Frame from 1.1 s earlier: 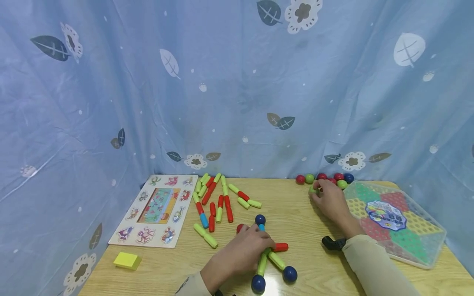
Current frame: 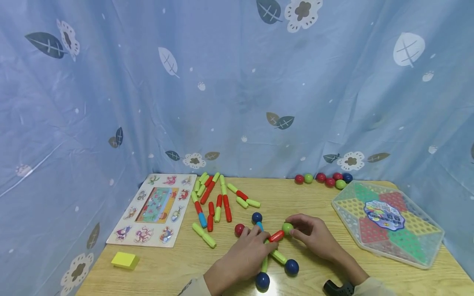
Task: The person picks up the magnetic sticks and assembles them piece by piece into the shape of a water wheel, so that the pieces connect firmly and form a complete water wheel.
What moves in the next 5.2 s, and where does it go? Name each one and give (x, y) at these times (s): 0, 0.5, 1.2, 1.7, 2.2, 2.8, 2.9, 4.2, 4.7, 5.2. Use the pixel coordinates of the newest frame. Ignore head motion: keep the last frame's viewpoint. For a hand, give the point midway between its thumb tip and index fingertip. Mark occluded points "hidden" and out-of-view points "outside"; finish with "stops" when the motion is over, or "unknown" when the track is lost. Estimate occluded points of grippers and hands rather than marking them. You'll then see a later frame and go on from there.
magnetic stick-and-ball wheel: (267, 247) (269, 247) (270, 246) (274, 249) stops
yellow-green magnetic stick: (210, 241) (210, 241) (210, 241) (210, 241) (210, 241) (210, 242) (211, 242) (247, 223) (252, 233) (254, 232)
left hand: (274, 254) (274, 251) (273, 247) (276, 251) (277, 248) (210, 245) (211, 247) (249, 219) (257, 225) (259, 224)
right hand: (289, 227) (292, 224) (285, 256) (286, 252) (290, 251) stops

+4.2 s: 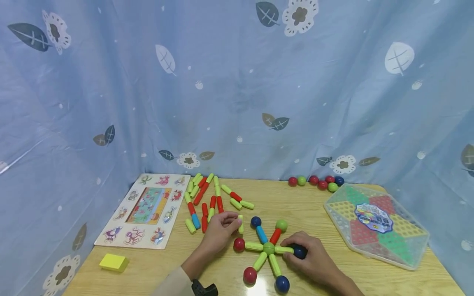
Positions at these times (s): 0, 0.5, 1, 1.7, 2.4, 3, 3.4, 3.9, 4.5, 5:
magnetic stick-and-ball wheel: (269, 248) (269, 249) (269, 249) (269, 244) (280, 244) stops
green magnetic ball: (281, 225) (280, 225) (279, 225) (267, 218) (260, 222) (260, 222) (259, 222) stops
yellow-green magnetic stick: (241, 224) (245, 234) (247, 233) (244, 245) (261, 263) stops
red magnetic stick: (204, 224) (204, 224) (204, 224) (204, 224) (204, 224) (204, 230) (216, 220) (253, 233) stops
left hand: (243, 220) (250, 226) (253, 225) (252, 230) (217, 238) (208, 229) (220, 221) (257, 227) stops

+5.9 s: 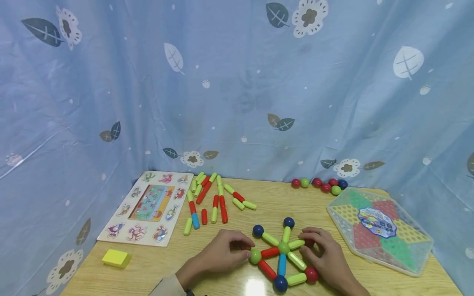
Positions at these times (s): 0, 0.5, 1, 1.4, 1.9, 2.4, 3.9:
green magnetic ball: (255, 257) (256, 258) (255, 258) (255, 258) (256, 262) (256, 264) (281, 279)
red magnetic stick: (267, 270) (268, 271) (268, 271) (267, 270) (269, 274) (270, 276) (298, 277)
yellow-green magnetic stick: (214, 215) (214, 215) (216, 216) (246, 228) (258, 240) (258, 245) (268, 264)
left hand: (253, 250) (214, 216) (219, 219) (249, 230) (261, 240) (261, 235) (262, 250)

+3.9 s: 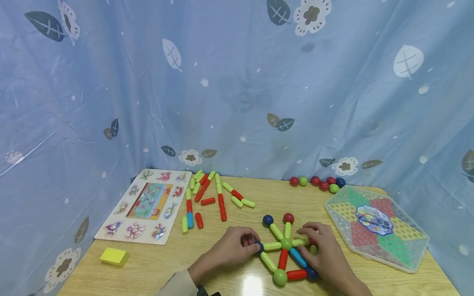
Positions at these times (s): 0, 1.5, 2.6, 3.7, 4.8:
magnetic stick-and-ball wheel: (287, 244) (284, 248) (286, 252) (285, 257) (286, 249)
green magnetic ball: (280, 277) (288, 287) (294, 292) outside hidden
yellow-green magnetic stick: hidden hidden (313, 255) (311, 252) (287, 225)
red magnetic stick: (296, 275) (302, 278) (307, 281) (310, 284) (307, 239)
yellow-green magnetic stick: (268, 262) (273, 276) (278, 281) (282, 290) (310, 271)
red magnetic stick: (223, 214) (257, 241) (260, 254) (260, 265) (284, 281)
left hand: (261, 248) (258, 237) (261, 242) (262, 246) (220, 205)

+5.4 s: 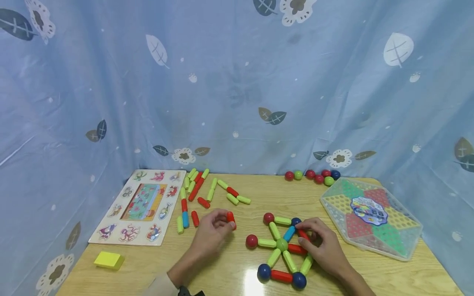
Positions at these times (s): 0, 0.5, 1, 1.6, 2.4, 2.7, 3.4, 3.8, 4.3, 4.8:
magnetic stick-and-ball wheel: (282, 244) (282, 244) (282, 245) (282, 245) (278, 241) (278, 238) (276, 230) stops
green magnetic ball: hidden hidden hidden hidden (308, 244) (307, 242) (296, 216) (292, 214) stops
yellow-green magnetic stick: (283, 220) (283, 220) (282, 221) (281, 221) (277, 216) (278, 215) (261, 211) (257, 215) stops
red magnetic stick: (303, 234) (303, 235) (303, 234) (303, 234) (297, 226) (297, 226) (283, 211) (278, 210) stops
yellow-green magnetic stick: (307, 265) (306, 265) (308, 265) (307, 264) (302, 260) (301, 258) (300, 231) (298, 227) stops
red magnetic stick: (281, 276) (282, 276) (283, 278) (283, 278) (280, 271) (279, 269) (292, 256) stops
red magnetic stick: (231, 220) (256, 253) (258, 255) (258, 254) (255, 244) (256, 249) (266, 255) (272, 260) stops
left hand: (234, 223) (260, 256) (260, 253) (259, 241) (256, 236) (255, 238) (257, 247) (218, 239) (194, 218) (201, 219)
right hand: (298, 234) (299, 234) (299, 235) (299, 235) (292, 241) (292, 242) (294, 235) stops

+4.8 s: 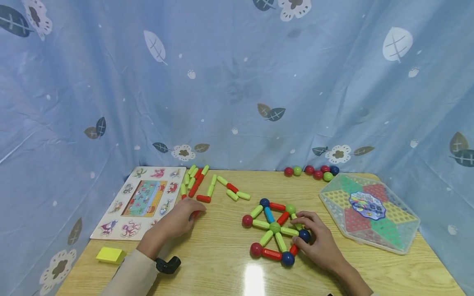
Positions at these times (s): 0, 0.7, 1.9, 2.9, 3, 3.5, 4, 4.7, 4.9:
red magnetic stick: (294, 249) (295, 249) (301, 250) (285, 246) stops
red magnetic stick: (272, 254) (272, 255) (280, 260) (259, 246) stops
red magnetic stick: (193, 216) (229, 224) (256, 243) (245, 225) (245, 225) (245, 227) (243, 227) (243, 226) hidden
yellow-green magnetic stick: (243, 195) (243, 195) (243, 195) (243, 195) (243, 195) (243, 195) (241, 195) (251, 197) (265, 214)
left hand: (201, 215) (231, 225) (254, 229) (244, 216) (245, 217) (235, 204) (244, 196) (254, 199) (269, 216)
right hand: (293, 232) (292, 232) (293, 233) (291, 237) (291, 237) (287, 212) (283, 212) stops

